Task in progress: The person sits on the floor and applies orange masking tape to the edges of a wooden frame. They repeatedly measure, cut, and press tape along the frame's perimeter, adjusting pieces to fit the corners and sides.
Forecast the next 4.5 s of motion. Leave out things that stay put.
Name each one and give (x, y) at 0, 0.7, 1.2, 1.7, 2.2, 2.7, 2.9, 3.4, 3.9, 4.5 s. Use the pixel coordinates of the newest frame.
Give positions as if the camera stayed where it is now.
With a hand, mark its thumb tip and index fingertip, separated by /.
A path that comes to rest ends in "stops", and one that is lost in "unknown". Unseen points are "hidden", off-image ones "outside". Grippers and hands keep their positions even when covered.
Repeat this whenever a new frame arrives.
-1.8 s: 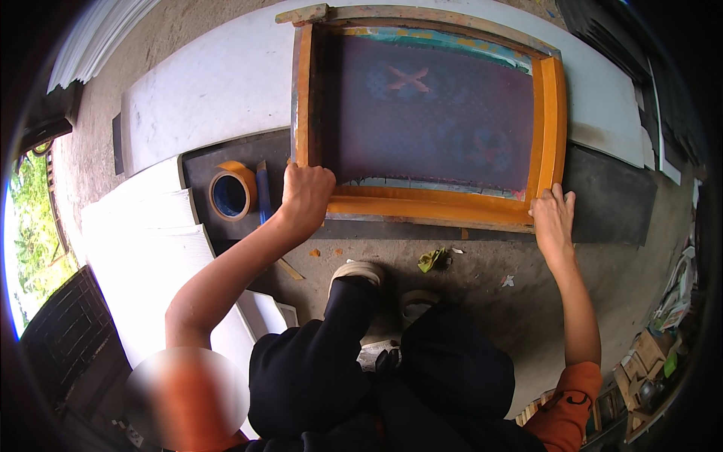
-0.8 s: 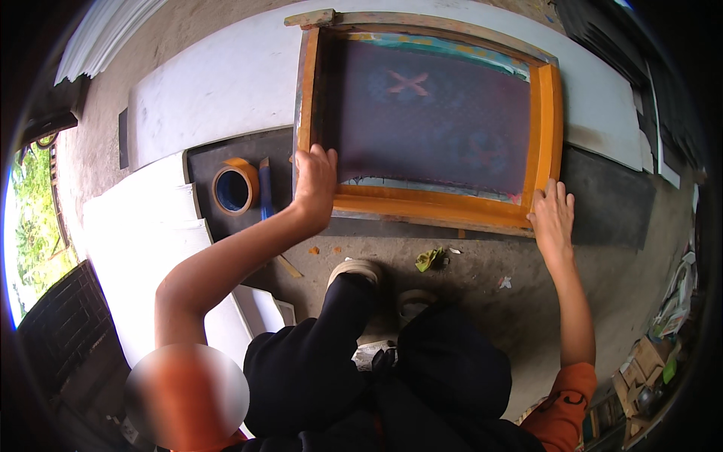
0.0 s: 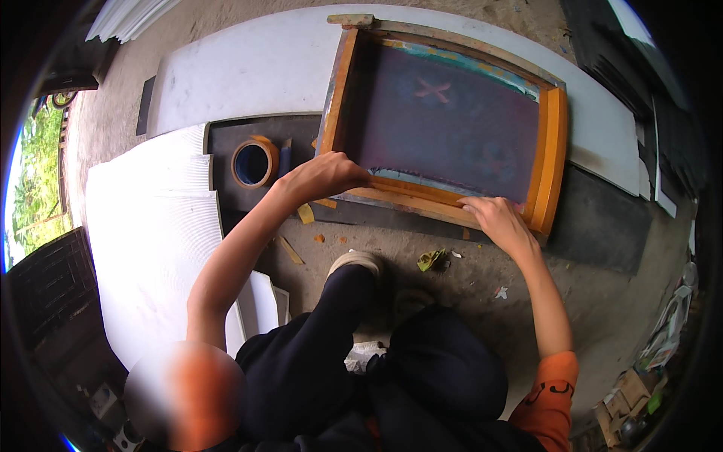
wooden screen-printing frame: (447, 124) (444, 125) (447, 129) (452, 108) stops
left hand: (365, 185)/(369, 181) (366, 211)/(399, 156) (341, 188)/(373, 159) (344, 178)/(367, 136) (333, 184)/(360, 125) (335, 182)/(342, 132) (339, 174)/(350, 140) (401, 182)/(415, 165) (391, 184)/(420, 167) (392, 211)/(408, 179)
right hand: (469, 210)/(463, 199) (409, 219)/(413, 194) (513, 253)/(514, 228) (533, 226)/(536, 204) (535, 229)/(537, 192) (529, 228)/(539, 195) (518, 218)/(522, 194) (451, 185)/(448, 173) (456, 195)/(446, 177) (448, 216)/(445, 190)

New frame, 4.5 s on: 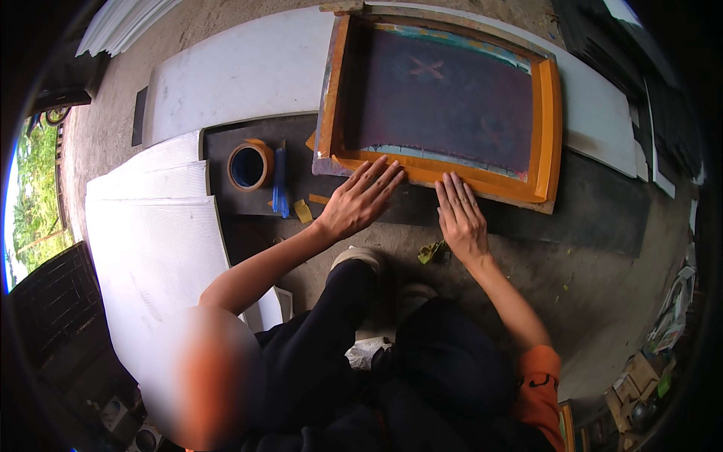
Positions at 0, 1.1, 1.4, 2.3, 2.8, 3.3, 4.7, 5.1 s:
left hand: (389, 204)/(403, 171) (395, 219)/(406, 175) (390, 217)/(403, 175) (333, 164)/(335, 156) (326, 175)/(337, 163) (310, 182)/(312, 165) (335, 157)/(317, 144) (336, 155)/(318, 142)
right hand: (446, 207)/(441, 180) (489, 211)/(519, 193) (483, 206)/(509, 185) (420, 195)/(449, 164) (406, 203)/(432, 166) (330, 201)/(333, 157) (448, 192)/(479, 171) (358, 189)/(363, 156)

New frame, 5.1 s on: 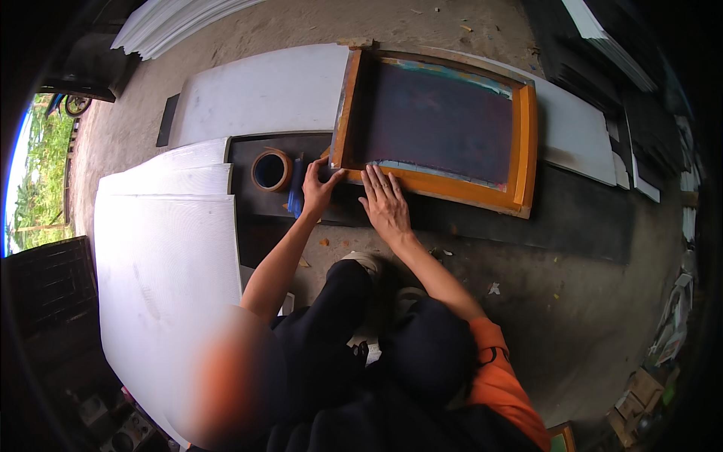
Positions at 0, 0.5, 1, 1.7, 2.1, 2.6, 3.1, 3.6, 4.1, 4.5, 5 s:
wooden screen-printing frame: (435, 125) (431, 124) (429, 124) (437, 128) (440, 129) (435, 126) (429, 124) (441, 111) (454, 5) (453, 75) (422, 130)
left hand: (344, 170)/(329, 159) (344, 172)/(329, 160) (344, 173)/(330, 161) (337, 173)/(326, 161) (338, 173)/(327, 161) (339, 176)/(326, 165) (334, 160)/(329, 159) (386, 133)/(371, 140) (409, 102)/(393, 104) (343, 99)/(305, 79) (351, 163)/(332, 133)
right hand: (361, 199)/(366, 170) (408, 182)/(414, 178) (395, 182)/(409, 177) (519, 206)/(526, 204) (526, 204)/(532, 203) (479, 194)/(491, 200) (363, 186)/(362, 170) (411, 194)/(399, 175) (475, 133)/(523, 142) (514, 178)/(537, 157) (487, 186)/(504, 164)

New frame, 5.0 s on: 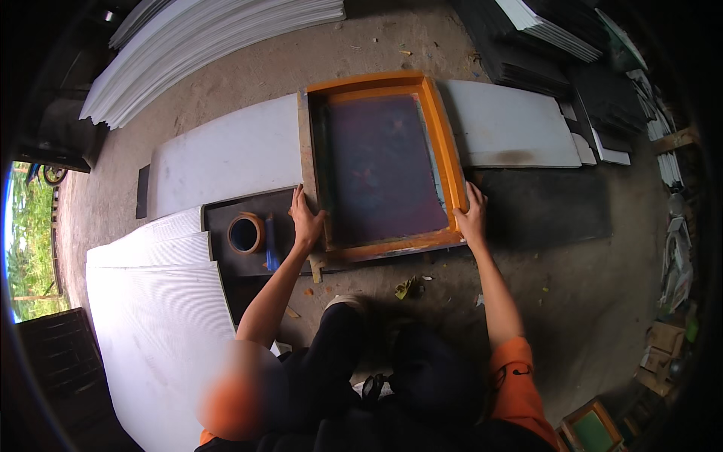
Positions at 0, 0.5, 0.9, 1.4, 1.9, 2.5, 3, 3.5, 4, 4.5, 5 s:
roll of orange tape: (246, 233) (246, 233) (246, 233) (246, 233) (246, 233) (246, 233) (246, 233) (252, 231) (256, 231) (263, 247) (361, 267)
left hand: (322, 212)/(300, 187) (439, 187)/(437, 157) (430, 120)/(423, 97) (429, 170)/(440, 147) (432, 239)/(454, 232) (414, 237)/(436, 236) (296, 244)/(293, 239) (254, 255)/(246, 241) (254, 256)/(256, 245) (253, 268)/(257, 255) (336, 271)/(333, 261)
right hand: (455, 206)/(467, 181) (461, 201)/(464, 186) (462, 206)/(466, 191) (464, 201)/(466, 190) (464, 199)/(465, 187) (463, 196)/(466, 183) (443, 196)/(434, 187) (278, 199)/(257, 205) (262, 201)/(256, 204) (286, 206)/(284, 195) (410, 242)/(411, 241)

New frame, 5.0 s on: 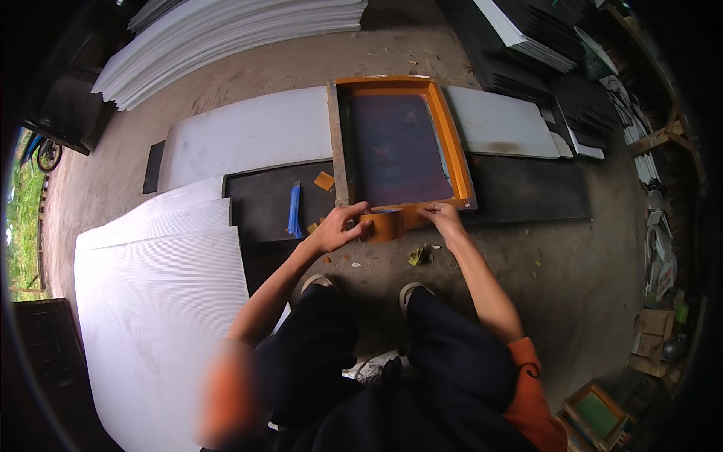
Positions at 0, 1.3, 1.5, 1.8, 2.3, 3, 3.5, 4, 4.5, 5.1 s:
roll of orange tape: (382, 224) (283, 217) (280, 218) (284, 214) (288, 219) (299, 218) (296, 221) (296, 221) (305, 220) (305, 220)
blue utility knife: (295, 210) (295, 210) (295, 210) (295, 210) (295, 210) (295, 210) (295, 210) (295, 210) (295, 210) (282, 173)
left hand: (366, 221)/(358, 218) (289, 204)/(279, 218) (286, 203)/(275, 217) (291, 201)/(280, 215) (303, 206)/(287, 215) (311, 207)/(296, 213) (311, 208)/(299, 213) (314, 207)/(300, 213) (266, 208)/(267, 212) (242, 201)/(248, 205)
right hand: (419, 209)/(419, 210) (462, 206)/(480, 201) (459, 204)/(476, 201) (461, 204)/(479, 201) (462, 206)/(481, 205) (465, 200)/(483, 205) (400, 221)/(406, 200) (349, 250)/(347, 221) (305, 197)/(315, 194) (298, 159)/(316, 145)

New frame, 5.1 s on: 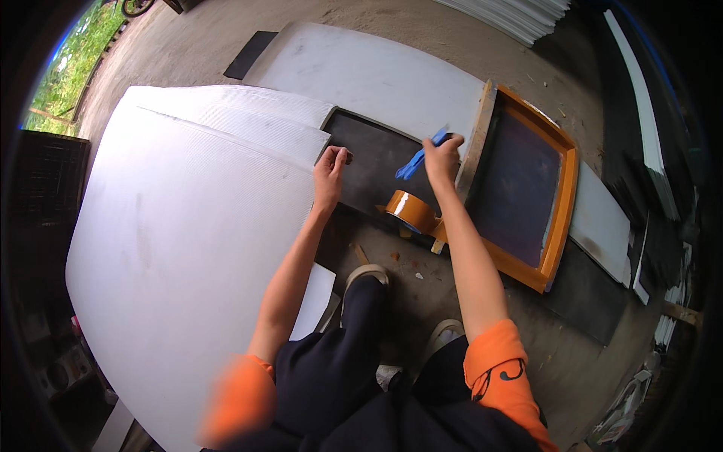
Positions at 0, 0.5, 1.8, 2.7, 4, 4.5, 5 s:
roll of orange tape: (410, 211) (409, 215) (405, 213) (385, 154) (371, 161) stops
blue utility knife: (421, 155) (449, 263) (446, 287) (442, 205) (415, 183) stops
left hand: (346, 149)/(349, 156) (450, 223)/(446, 203) (444, 220)/(437, 200) (393, 161)/(378, 149) (463, 221)/(456, 209) (473, 224)/(462, 214) (459, 227)/(459, 228)
right hand: (428, 141)/(452, 137) (453, 242)/(454, 248) (447, 263)/(448, 269) (431, 192)/(439, 186) (541, 277)/(541, 269) (532, 275)/(535, 271) (532, 274)/(536, 271)

